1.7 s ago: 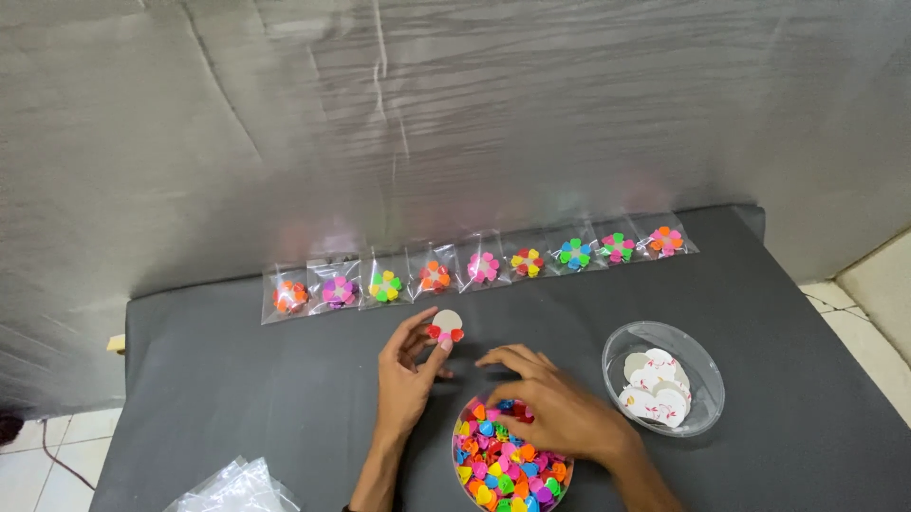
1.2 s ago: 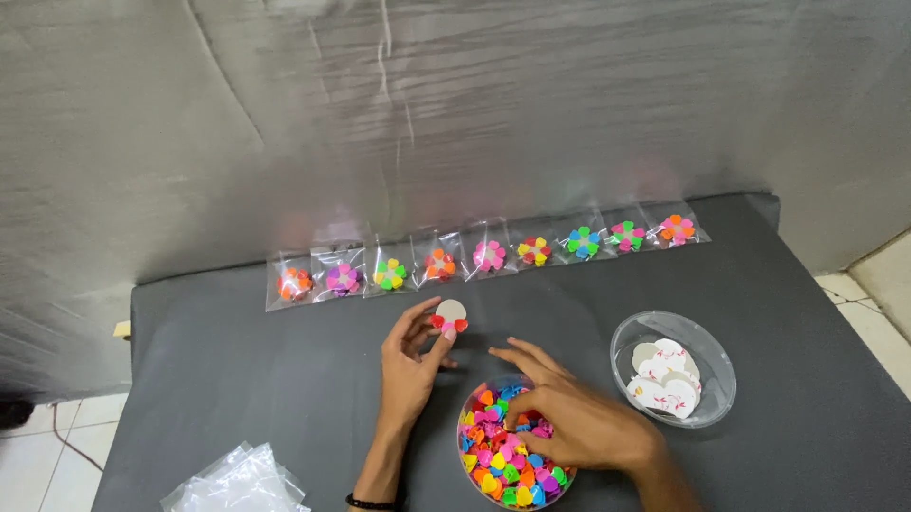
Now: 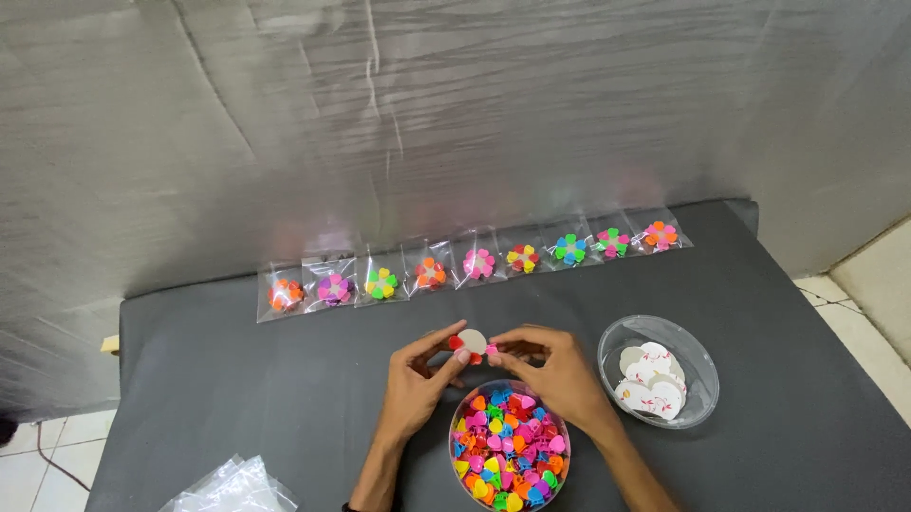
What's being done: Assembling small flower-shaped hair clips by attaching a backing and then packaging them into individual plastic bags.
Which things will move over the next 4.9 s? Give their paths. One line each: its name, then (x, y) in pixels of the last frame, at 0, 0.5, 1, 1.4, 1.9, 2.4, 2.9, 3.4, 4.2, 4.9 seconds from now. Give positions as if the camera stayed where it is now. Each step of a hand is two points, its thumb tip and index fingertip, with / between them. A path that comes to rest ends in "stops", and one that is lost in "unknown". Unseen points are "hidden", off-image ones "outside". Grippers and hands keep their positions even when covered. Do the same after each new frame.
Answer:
round cardboard backing with red and pink clips: (470, 344) (472, 345) (476, 349) (477, 348) (476, 347) (456, 328) (452, 326) (460, 336) (473, 348) (481, 356)
small pink heart clip: (492, 350) (493, 349) (492, 356) (493, 355) (492, 354) (471, 331) (466, 329) (468, 351) (477, 365) (484, 374)
left hand: (467, 353)/(468, 322) (470, 354)/(471, 325) (474, 357)/(474, 327) (474, 356)/(475, 326) (474, 357)/(476, 327) (445, 334)/(443, 310) (439, 329)/(443, 310) (459, 344)/(454, 315) (470, 353)/(470, 320) (478, 360)/(479, 339)
right hand: (491, 361)/(487, 344) (493, 358)/(490, 354) (488, 360)/(487, 357) (490, 362)/(489, 353) (490, 360)/(491, 353) (526, 395)/(512, 388) (531, 408)/(520, 405) (515, 373)/(510, 370) (511, 366)/(488, 347) (506, 357)/(504, 350)

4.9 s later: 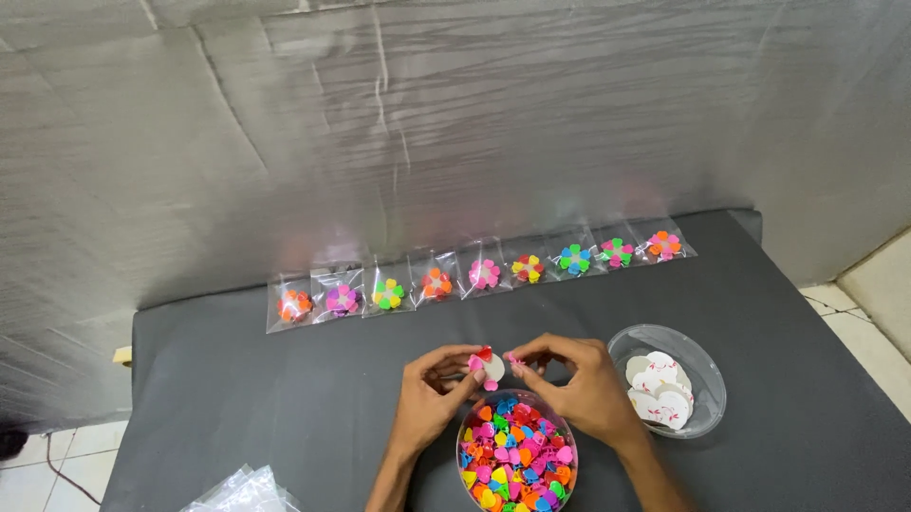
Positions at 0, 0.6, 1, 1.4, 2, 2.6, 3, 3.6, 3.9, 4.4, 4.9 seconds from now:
round cardboard backing with red and pink clips: (488, 367) (490, 366) (492, 366) (491, 366) (490, 368) (457, 342) (457, 340) (482, 354) (489, 361) stops
small pink heart clip: (491, 385) (494, 383) (495, 383) (494, 383) (493, 385) (465, 355) (467, 354) (495, 367) stops
small pink heart clip: (514, 361) (503, 355) (502, 353) (501, 353) (498, 355) (462, 330) (459, 327) (482, 340) (490, 345) stops
left hand: (486, 371)/(486, 350) (486, 373)/(487, 345) (487, 374)/(489, 344) (486, 373)/(487, 343) (484, 373)/(486, 345) (454, 348)/(451, 321) (454, 349)/(448, 319) (485, 372)/(474, 332) (490, 378)/(482, 337) stops
right hand: (513, 368)/(511, 361) (505, 364)/(502, 346) (503, 366)/(502, 346) (501, 365)/(500, 346) (497, 368)/(498, 349) (535, 407)/(526, 415) (524, 425)/(518, 420) (513, 369)/(511, 351) (513, 358)/(507, 347) (511, 365)/(508, 349) (506, 362)/(503, 353)

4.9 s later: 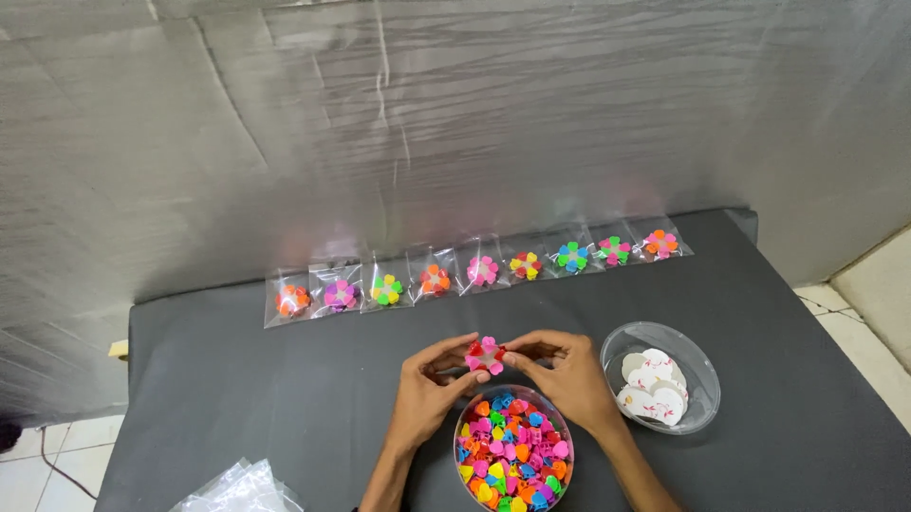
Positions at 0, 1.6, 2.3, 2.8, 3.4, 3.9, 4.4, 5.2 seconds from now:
round cardboard backing with red and pink clips: (485, 357) (482, 357) (524, 318) (520, 316) (523, 314) (528, 307) (497, 358) (493, 369)
small pink heart clip: (488, 343) (487, 347) (526, 307) (520, 305) (523, 302) (524, 297) (507, 348) (503, 359)
small red heart clip: (501, 353) (497, 360) (539, 315) (532, 311) (536, 309) (538, 299) hidden hidden
small clear plastic bag: hidden hidden hidden hidden (299, 447) (463, 345) (440, 326) (445, 337)
right hand: (504, 358)/(502, 349) (491, 370)/(488, 333) (525, 322)/(524, 300) (524, 320)/(520, 301) (524, 315)/(520, 299) (526, 313)/(523, 288) (492, 356)/(487, 342) (493, 364)/(474, 326)

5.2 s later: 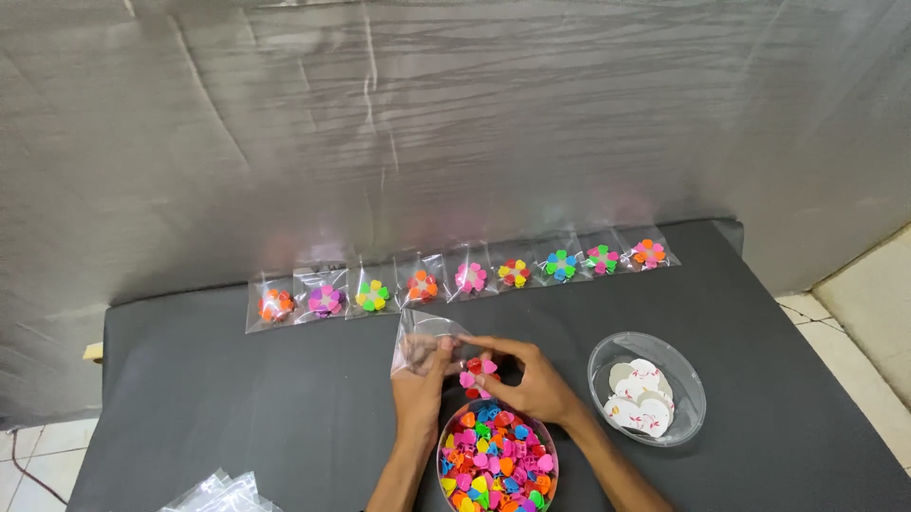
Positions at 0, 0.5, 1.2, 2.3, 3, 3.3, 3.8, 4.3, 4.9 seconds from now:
round cardboard backing with red and pink clips: (478, 377) (483, 375) (487, 373) (478, 355) (479, 345) (473, 335) (447, 337) (446, 337) (455, 341)
small clear plastic bag: (430, 344) (434, 338) (438, 332) (431, 334) (445, 337) (448, 336) (453, 333) (459, 332) (462, 334)
left hand: (447, 339)/(442, 347) (446, 336)/(429, 327) (451, 340)/(442, 312) (445, 340)/(440, 320) (463, 352)/(439, 311) (466, 352)/(450, 316) (457, 348)/(426, 308) (445, 341)/(448, 320) (462, 350)/(450, 330)
right hand: (478, 372)/(460, 333) (479, 375)/(460, 347) (478, 371)/(456, 342) (467, 360)/(465, 332) (484, 341)/(493, 328) (486, 338)/(492, 328) (473, 354)/(464, 329) (477, 355)/(460, 345) (486, 344)/(475, 334)

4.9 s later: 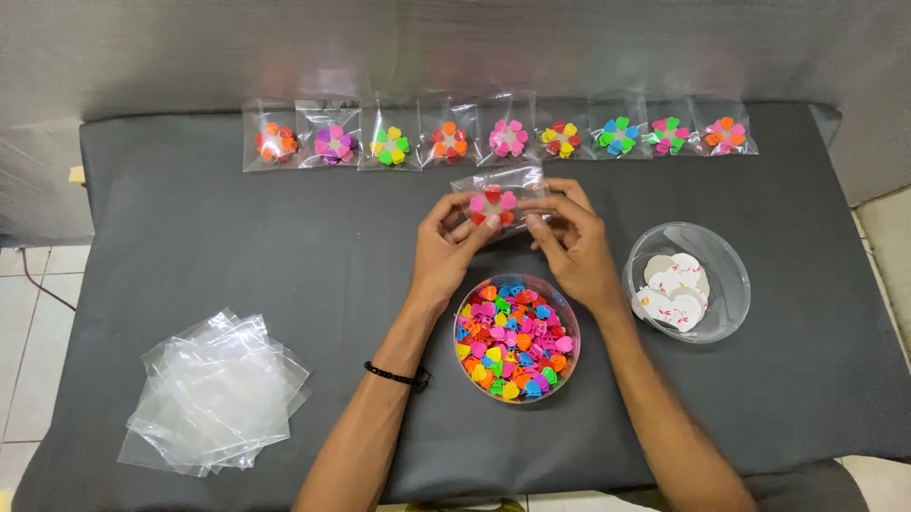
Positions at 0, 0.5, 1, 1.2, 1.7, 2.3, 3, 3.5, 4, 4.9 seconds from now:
round cardboard backing with red and pink clips: (492, 208) (497, 209) (506, 208) (508, 220) (506, 237) (511, 234) (508, 227) (517, 228) stops
small clear plastic bag: (501, 201) (504, 201) (511, 200) (511, 210) (508, 229) (511, 224) (508, 223) (516, 225) stops
left hand: (498, 219)/(485, 195) (503, 224)/(478, 183) (492, 210)/(464, 163) (490, 208)/(490, 169) (488, 209)/(483, 202) (491, 209)/(496, 193) (485, 205)/(490, 202) (490, 212)/(493, 201) (489, 208)/(488, 208) (500, 217)/(486, 189)
right hand: (530, 215)/(518, 203) (543, 207)/(544, 183) (545, 205)/(566, 181) (535, 220)/(547, 199) (541, 206)/(564, 189) (542, 199)/(539, 196) (542, 207)/(536, 203) (537, 210)/(531, 204) (539, 206)/(527, 212) (549, 198)/(544, 215)

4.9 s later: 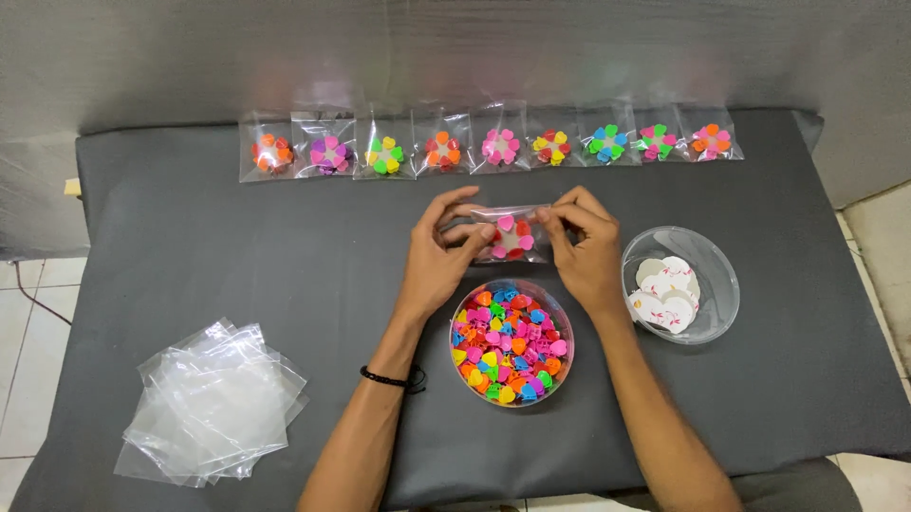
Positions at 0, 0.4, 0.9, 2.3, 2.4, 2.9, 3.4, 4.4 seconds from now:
left hand: (492, 225)/(477, 198) (480, 219)/(476, 203) (470, 214)/(472, 198) (494, 233)/(493, 225) (499, 235)/(498, 228) (488, 230)/(487, 227) (501, 238)/(488, 200) (489, 222)/(485, 218)
right hand: (539, 206)/(534, 223) (529, 213)/(535, 229) (535, 208)/(538, 226) (555, 194)/(546, 215) (555, 194)/(547, 215) (554, 195)/(546, 213) (538, 204)/(533, 222) (521, 222)/(523, 209)

